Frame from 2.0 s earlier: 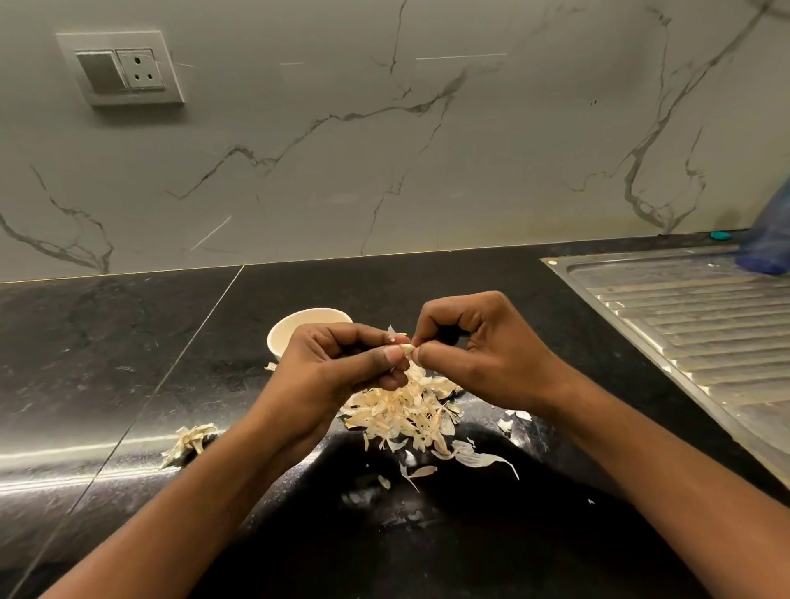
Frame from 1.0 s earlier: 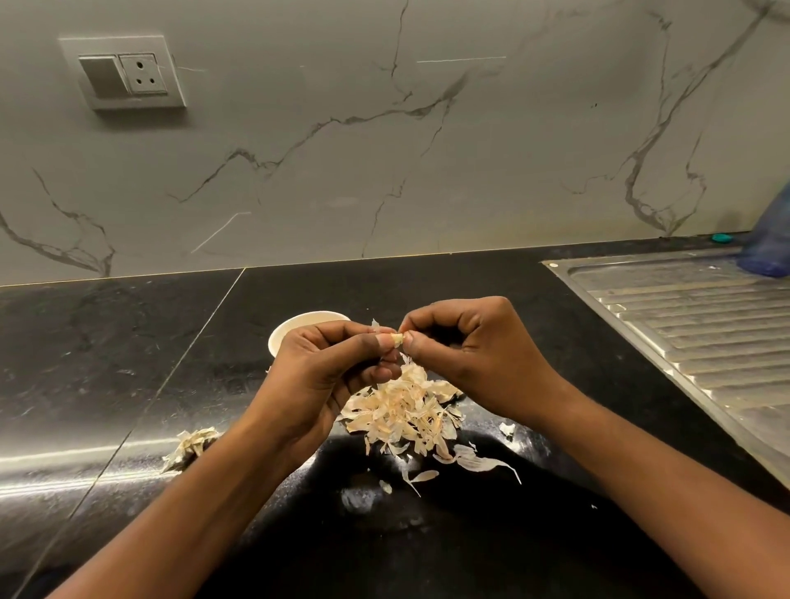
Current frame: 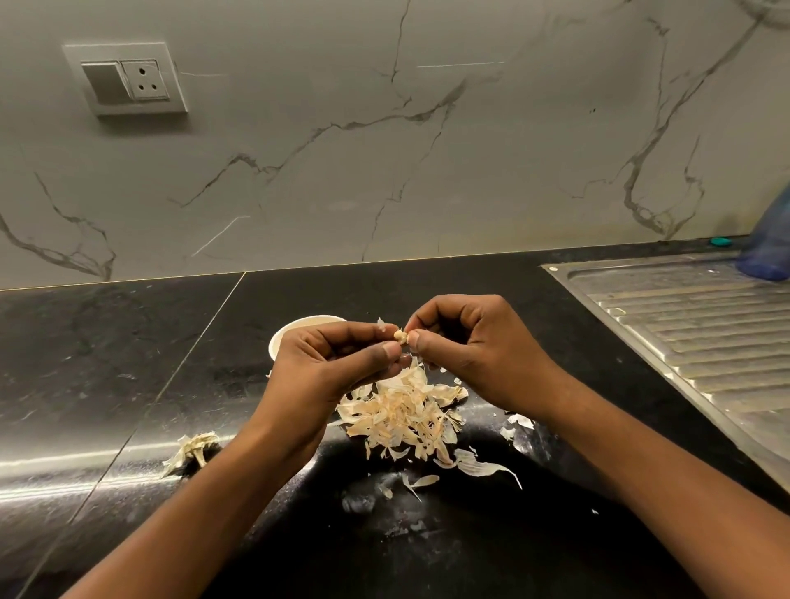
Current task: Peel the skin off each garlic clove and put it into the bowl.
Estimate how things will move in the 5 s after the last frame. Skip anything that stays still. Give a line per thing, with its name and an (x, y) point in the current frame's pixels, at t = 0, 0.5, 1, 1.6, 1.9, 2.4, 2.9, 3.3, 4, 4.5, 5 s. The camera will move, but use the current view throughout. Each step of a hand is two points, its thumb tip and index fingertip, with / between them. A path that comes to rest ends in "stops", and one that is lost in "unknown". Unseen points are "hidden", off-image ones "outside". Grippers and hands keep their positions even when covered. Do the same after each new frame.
small garlic clove: hidden hidden hidden hidden hidden hidden hidden hidden (510, 421) (515, 420) (443, 377)
left hand: (389, 356)/(392, 333) (378, 344)/(393, 331) (380, 345)/(389, 329) (392, 360)/(394, 343) (386, 349)/(397, 337) (384, 353)/(391, 336) (310, 318)/(308, 306) (309, 321)/(310, 316) (406, 383)/(407, 381) (405, 383)/(409, 375) (423, 393)/(420, 382)
right hand: (414, 336)/(411, 339) (420, 325)/(417, 332) (416, 345)/(411, 335) (414, 349)/(409, 349) (414, 344)/(415, 342) (424, 329)/(421, 333) (430, 356)/(420, 352) (430, 353)/(425, 354) (508, 415)/(496, 405) (510, 418)/(507, 404) (452, 370)/(447, 365)

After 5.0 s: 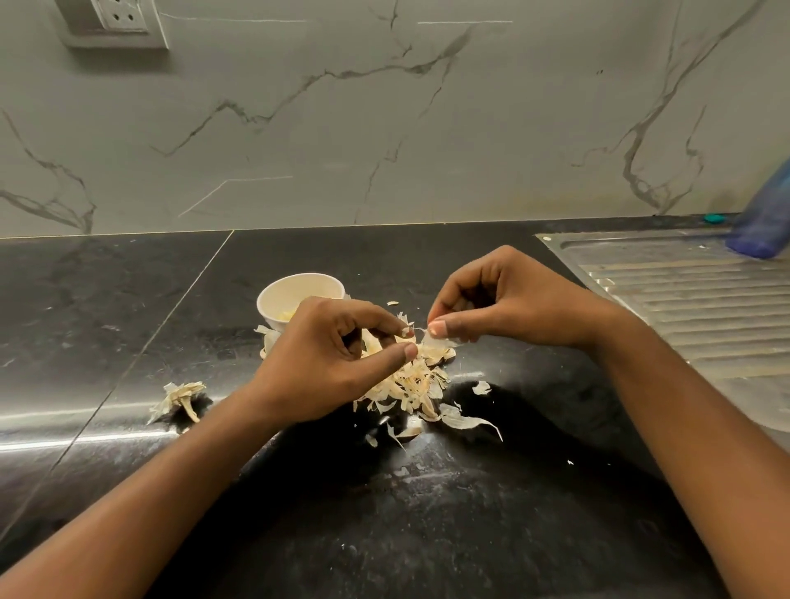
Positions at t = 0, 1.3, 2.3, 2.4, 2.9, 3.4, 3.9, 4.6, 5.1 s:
small garlic clove: (432, 333) (398, 316) (393, 309) (393, 310) (393, 320) (392, 293) (386, 305) (390, 295) (387, 303)
left hand: (411, 348)/(409, 338) (394, 324)/(393, 322) (392, 317)/(391, 315) (391, 317)/(392, 312) (388, 324)/(394, 326) (376, 302)/(390, 297) (380, 306)/(384, 309) (378, 305)/(386, 310) (375, 303)/(383, 322)
right hand: (441, 326)/(437, 322) (415, 315)/(407, 306) (405, 313)/(392, 300) (402, 313)/(392, 302) (395, 317)/(393, 321) (416, 298)/(406, 288) (404, 313)/(394, 294) (419, 308)/(415, 296) (412, 316)/(398, 297)

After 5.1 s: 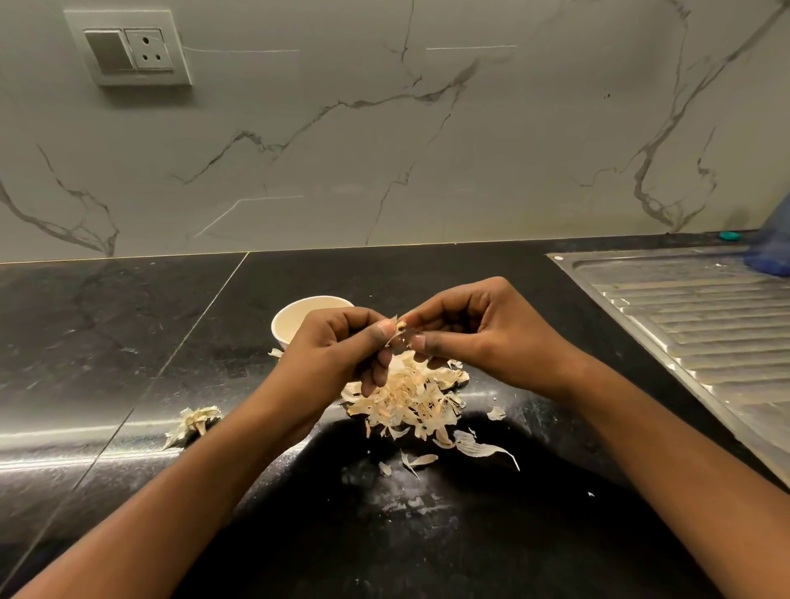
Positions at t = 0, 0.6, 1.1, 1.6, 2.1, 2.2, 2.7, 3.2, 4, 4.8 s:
small garlic clove: (400, 329) hidden hidden hidden hidden hidden (417, 351) (413, 345) (397, 325) (401, 334)
left hand: (388, 329)/(397, 347) (397, 347)/(396, 357) (396, 363)/(397, 359) (406, 376)/(416, 367) (402, 364)/(409, 360) (402, 365)/(409, 361) (403, 355)/(407, 358) (401, 352)/(403, 350) (385, 335)/(393, 339) (391, 343)/(394, 348)
right hand: (425, 341)/(411, 322) (447, 358)/(439, 354) (446, 407)/(437, 397) (457, 380)/(447, 383) (443, 414)/(437, 405) (441, 411)/(439, 407) (432, 357)/(423, 348) (429, 351)/(423, 337) (414, 333)/(410, 316) (419, 341)/(411, 327)

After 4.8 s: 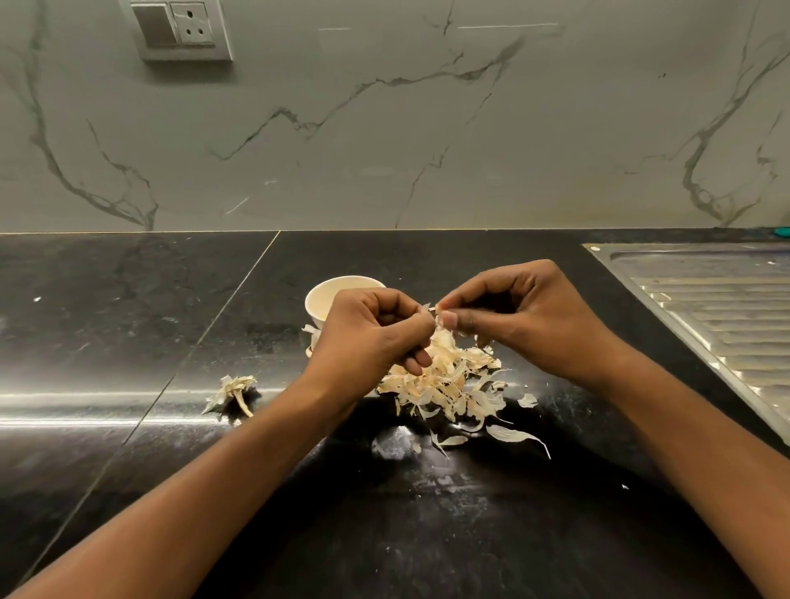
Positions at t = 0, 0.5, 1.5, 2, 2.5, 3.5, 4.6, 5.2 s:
small garlic clove: (436, 315) (438, 304) (442, 325) (444, 306) (443, 304) (433, 301) (438, 299) (442, 301)
left hand: (425, 323)/(428, 329) (437, 317)/(432, 306) (439, 329)/(443, 323) (436, 317)/(434, 303) (432, 310)/(429, 298) (417, 301)/(417, 285) (421, 306)/(432, 286) (431, 313)/(432, 296)
right hand: (455, 322)/(447, 309) (456, 309)/(445, 299) (455, 323)/(449, 324) (454, 305)/(449, 306) (452, 303)/(448, 303) (461, 300)/(463, 309) (455, 305)/(450, 305) (456, 310)/(449, 313)

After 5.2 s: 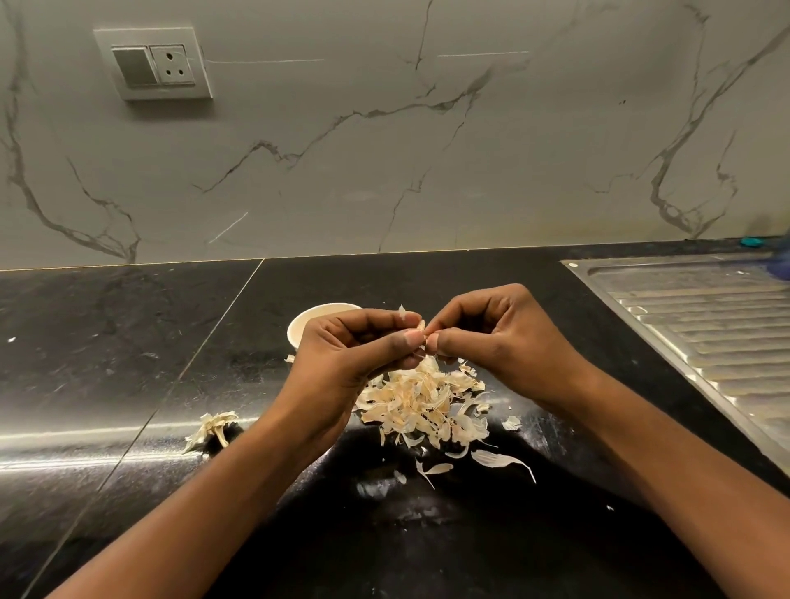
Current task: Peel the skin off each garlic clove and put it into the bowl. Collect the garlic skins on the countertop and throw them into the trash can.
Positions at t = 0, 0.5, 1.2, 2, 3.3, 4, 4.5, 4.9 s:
small garlic clove: (421, 329) (401, 319) (417, 333) hidden hidden hidden hidden hidden
left hand: (410, 342)/(411, 323) (390, 328)/(397, 317) (407, 344)/(407, 324) (356, 306)/(353, 292) (398, 358)/(392, 376) (355, 416)/(364, 401) (328, 381)/(331, 362) (334, 373)/(339, 364)
right hand: (435, 336)/(429, 339) (451, 317)/(448, 324) (436, 336)/(428, 329) (443, 340)/(437, 330) (443, 351)/(426, 349) (424, 366)/(397, 357) (410, 343)/(389, 331) (392, 336)/(366, 340)

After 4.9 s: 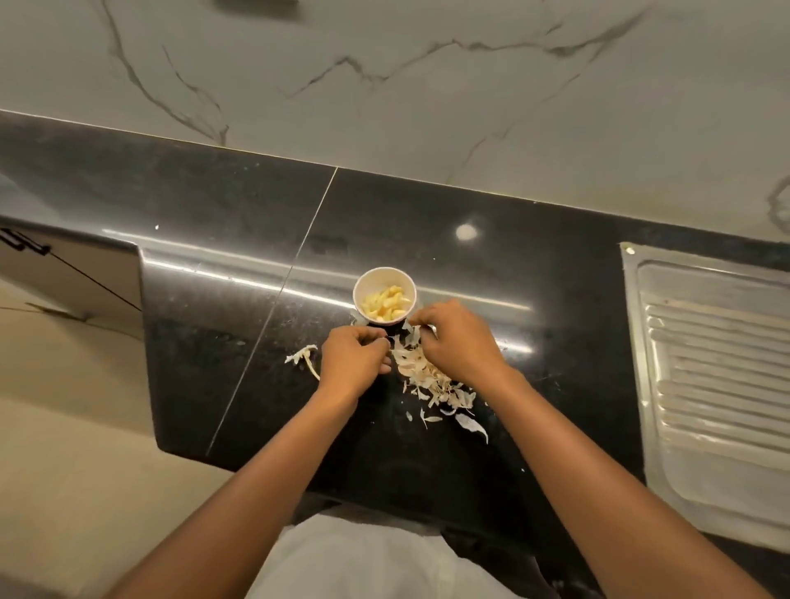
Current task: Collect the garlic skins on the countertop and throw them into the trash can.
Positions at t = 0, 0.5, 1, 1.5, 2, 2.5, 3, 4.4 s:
pile of garlic skins: (432, 378) (432, 378) (417, 389) (426, 393) (432, 381) (436, 385) (436, 382) (721, 507)
dry garlic stem: (304, 358) (306, 347) (308, 335) (367, 374) (380, 380) hidden hidden hidden
small white bowl: (384, 296) (370, 269) stops
left hand: (381, 344)/(385, 336) (343, 309)/(352, 301) (335, 359)/(318, 327) (356, 365)/(368, 351) (356, 352)/(339, 323) (424, 379)/(418, 342) (413, 426)/(421, 327) (721, 507)/(732, 515)
right hand: (426, 328)/(408, 320) (413, 298)/(397, 295) (420, 364)/(396, 349) (371, 356)/(350, 333) (466, 326)/(443, 316) (446, 364)/(431, 340) (438, 427)/(458, 334) (744, 526)/(731, 505)

